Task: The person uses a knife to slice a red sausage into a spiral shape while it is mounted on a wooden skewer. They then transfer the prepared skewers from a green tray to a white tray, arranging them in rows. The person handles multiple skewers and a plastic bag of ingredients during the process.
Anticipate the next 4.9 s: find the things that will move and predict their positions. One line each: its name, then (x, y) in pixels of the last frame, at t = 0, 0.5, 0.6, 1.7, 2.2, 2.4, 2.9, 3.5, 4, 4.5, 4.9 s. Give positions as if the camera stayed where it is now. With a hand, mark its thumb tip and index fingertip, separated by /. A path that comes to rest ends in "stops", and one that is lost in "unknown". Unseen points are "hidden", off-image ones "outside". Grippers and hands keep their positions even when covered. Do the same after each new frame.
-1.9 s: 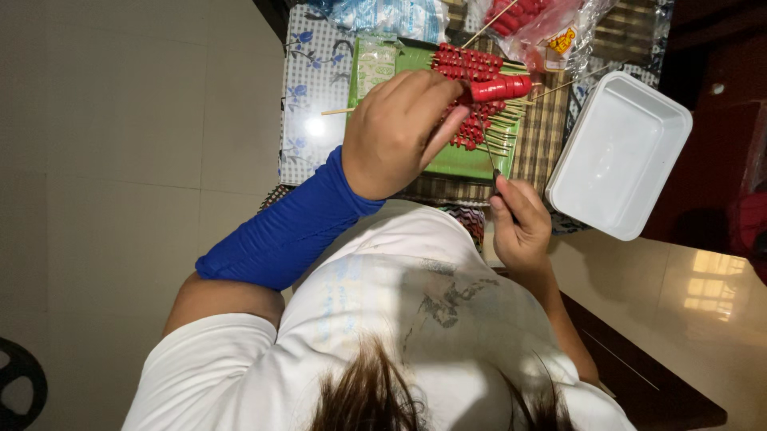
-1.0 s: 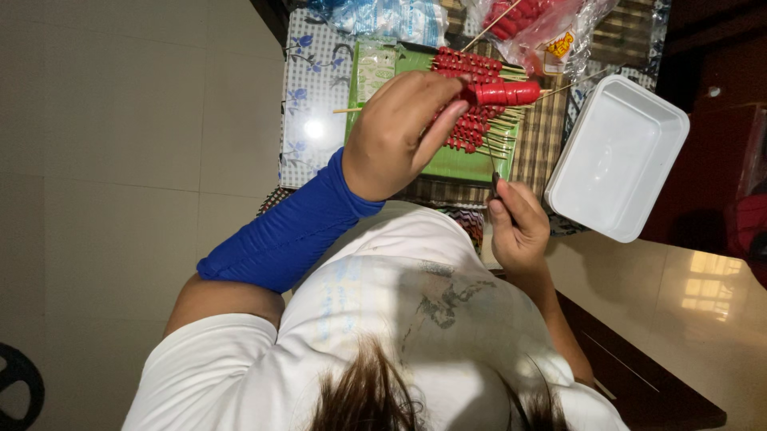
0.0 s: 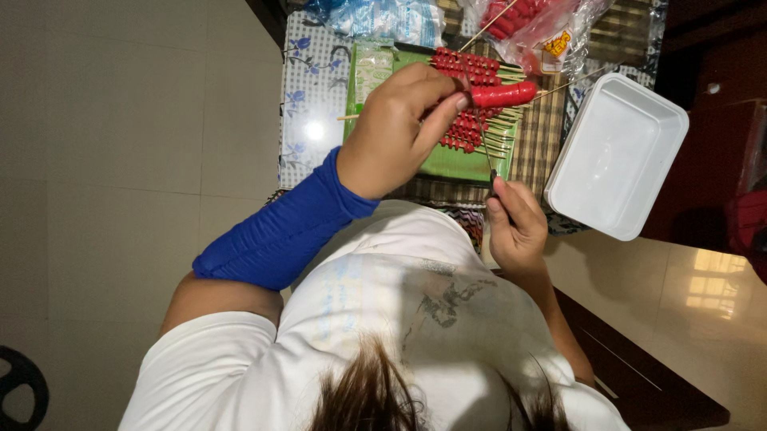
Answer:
black-handled kitchen knife: (484, 141) (488, 150) (488, 152) (491, 148) (490, 132) (487, 133) (489, 139) (493, 137) (488, 131) (493, 140) (506, 142)
red sausage on a wooden skewer: (491, 97) (495, 101) (495, 97) (499, 73) (498, 81) (492, 72) (485, 66) (497, 63) (497, 77) (503, 72) (486, 42)
left hand: (458, 102)/(457, 92) (460, 110)/(458, 97) (459, 110)/(456, 94) (465, 89)/(461, 71) (452, 111)/(467, 81) (442, 101)/(457, 64) (440, 90)/(453, 63) (467, 81)/(465, 59) (471, 90)/(464, 76) (467, 89)/(473, 59) (457, 60)/(456, 26)
right hand: (489, 202)/(496, 179) (491, 211)/(499, 190) (492, 213)/(498, 191) (491, 217)/(500, 194) (492, 206)/(500, 179) (492, 202)/(498, 178) (496, 209)/(502, 183) (492, 204)/(500, 178) (490, 203)/(498, 175) (496, 214)/(503, 192) (504, 214)/(514, 191)

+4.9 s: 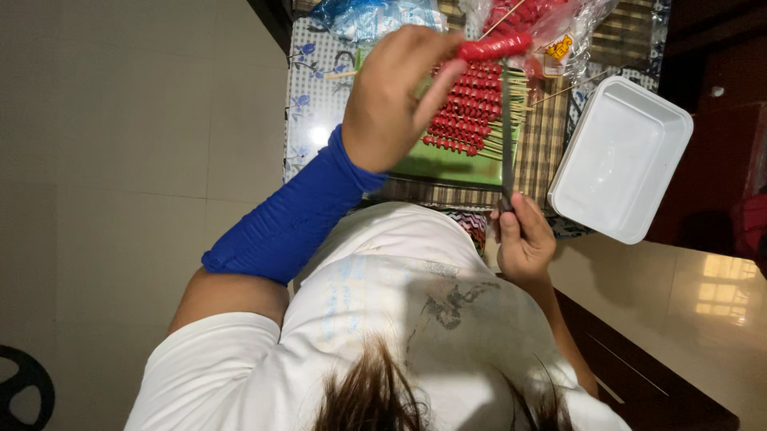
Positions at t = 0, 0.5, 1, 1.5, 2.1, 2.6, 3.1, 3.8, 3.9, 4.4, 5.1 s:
black-handled kitchen knife: (507, 146) (411, 128) (390, 107) (390, 115) stops
red sausage on a wooden skewer: (485, 49) (417, 28) (407, 32) (444, 52) (452, 67) (445, 81) (445, 94) (473, 96) (471, 97) (466, 90) (487, 138)
left hand: (457, 67)/(456, 34) (394, 49)/(413, 49) (398, 57)/(418, 51) (425, 76)/(445, 63) (444, 75)/(456, 58) (438, 68)/(453, 61) (437, 104)/(446, 91) (459, 136)/(463, 120) (457, 131)/(459, 112) (454, 126)/(455, 108) (371, 113)/(364, 95)
right hand: (506, 217)/(516, 195) (419, 151)/(423, 131) (415, 142)/(416, 119) (435, 141)/(429, 127) (441, 152)/(436, 137) (436, 164)/(430, 150) (438, 170)/(432, 156) (461, 164)/(455, 153) (461, 165)/(456, 153) (461, 160)/(455, 152) (516, 169)/(518, 162)

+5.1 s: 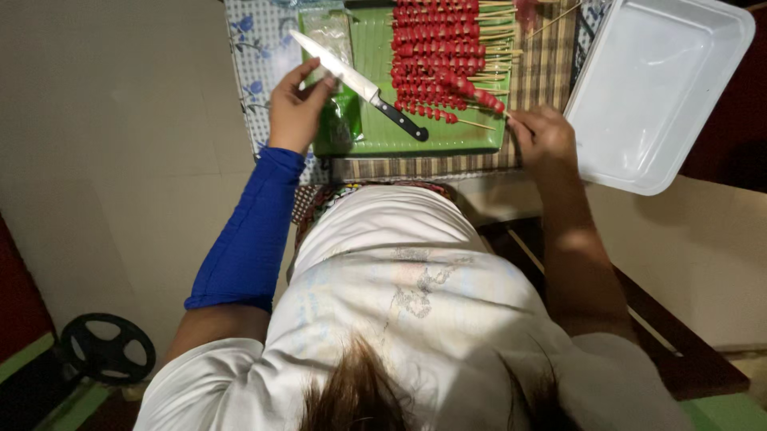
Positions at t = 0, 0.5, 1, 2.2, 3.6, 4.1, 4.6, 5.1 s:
red sausage on a wooden skewer: (470, 91) (440, 89) (444, 94) (444, 94) hidden hidden hidden hidden
left hand: (331, 84)/(322, 62) (331, 108)/(325, 89) (357, 114)/(352, 93) (378, 119)/(374, 95) (226, 98)/(217, 74) (208, 89)/(205, 64) (220, 99)/(221, 73) (222, 100)/(216, 74)
right hand: (511, 122)/(513, 113) (488, 101)/(489, 96) (486, 119)/(490, 101) (478, 135)/(479, 118) (313, 119)/(313, 99) (306, 115)/(311, 97) (380, 130)/(390, 112) (423, 19)/outside

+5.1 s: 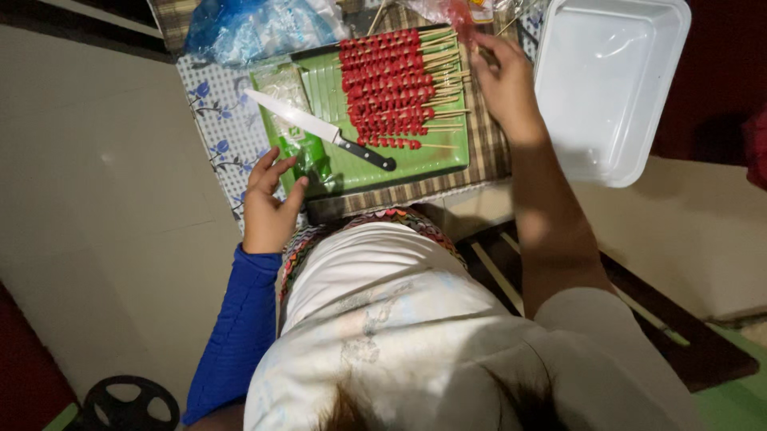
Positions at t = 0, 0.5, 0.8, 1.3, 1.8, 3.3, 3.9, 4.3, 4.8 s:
bunch of spiral-cut sausage skewers: (381, 47) (381, 47) (381, 47) (381, 47) (381, 47) (399, 39) (465, 34) (615, 61) (591, 63)
left hand: (304, 183)/(293, 160) (413, 120)/(395, 70) (427, 125)/(411, 66) (426, 145)/(411, 86) (425, 145)/(409, 87) (425, 139)/(405, 83) (426, 137)/(407, 84) (426, 142)/(412, 89) (427, 144)/(412, 92)
right hand: (475, 57)/(477, 37) (457, 64)/(460, 38) (457, 77)/(463, 53) (469, 75)/(466, 69) (464, 51)/(463, 26) (458, 40)/(457, 34) (516, 75)/(508, 81) (596, 119)/(587, 116) (571, 115)/(558, 126)

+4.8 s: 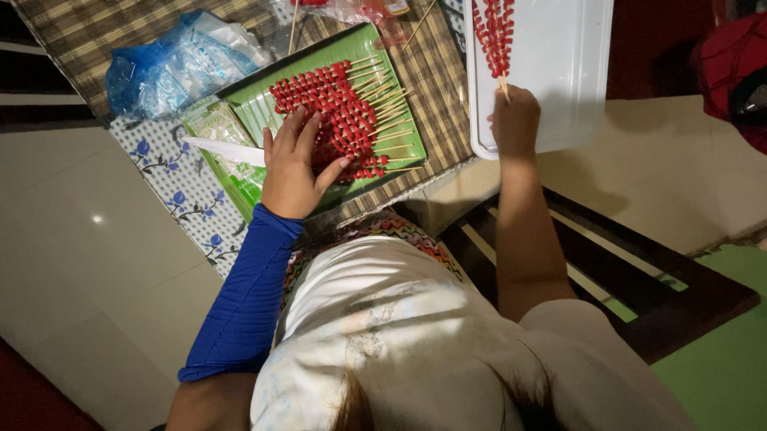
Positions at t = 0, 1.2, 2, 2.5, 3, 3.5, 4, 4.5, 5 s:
bunch of spiral-cut sausage skewers: (312, 86) (312, 86) (312, 86) (312, 86) (312, 86) (312, 86) (317, 80) (326, 77) (303, 72)
left hand: (346, 160)/(315, 114) (346, 166)/(318, 119) (346, 168)/(315, 123) (341, 166)/(310, 121) (335, 162)/(306, 122) (329, 174)/(301, 134) (328, 175)/(299, 135) (321, 171)/(296, 138) (339, 132)/(346, 124)
right hand: (501, 86)/(492, 100) (482, 98)/(493, 100) (479, 94)/(485, 96) (495, 95)/(515, 87) (440, 101)/(441, 89) (402, 91)/(374, 58) (390, 70)/(380, 68) (388, 78)/(387, 87) (351, 133)/(344, 140)

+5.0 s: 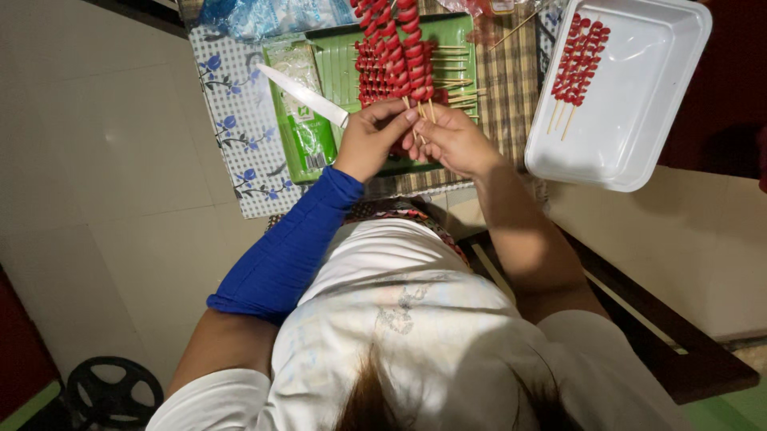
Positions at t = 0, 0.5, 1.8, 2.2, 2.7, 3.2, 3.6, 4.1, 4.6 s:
bunch of spiral-cut sausage skewers: (406, 46) (424, 47) (614, 90) (609, 87) (609, 89) (612, 87) (615, 90) (617, 87) (613, 83)
spiral-cut red sausage skewer: (379, 42) (397, 48) (375, 41) (382, 45) (389, 49) (386, 53) (387, 55) stops
left hand: (409, 115)/(415, 110) (409, 110)/(415, 103) (373, 117)/(381, 115) (375, 120)/(383, 118) (376, 121)/(384, 119) (371, 123)/(379, 122) stops
right hand: (417, 121)/(407, 125) (419, 119)/(408, 121) (584, 129)/(573, 130) (583, 126)/(578, 135) (570, 125)/(577, 131) (576, 122)/(581, 130) (570, 125)/(570, 133) (572, 130)/(578, 131) (571, 117)/(576, 120)

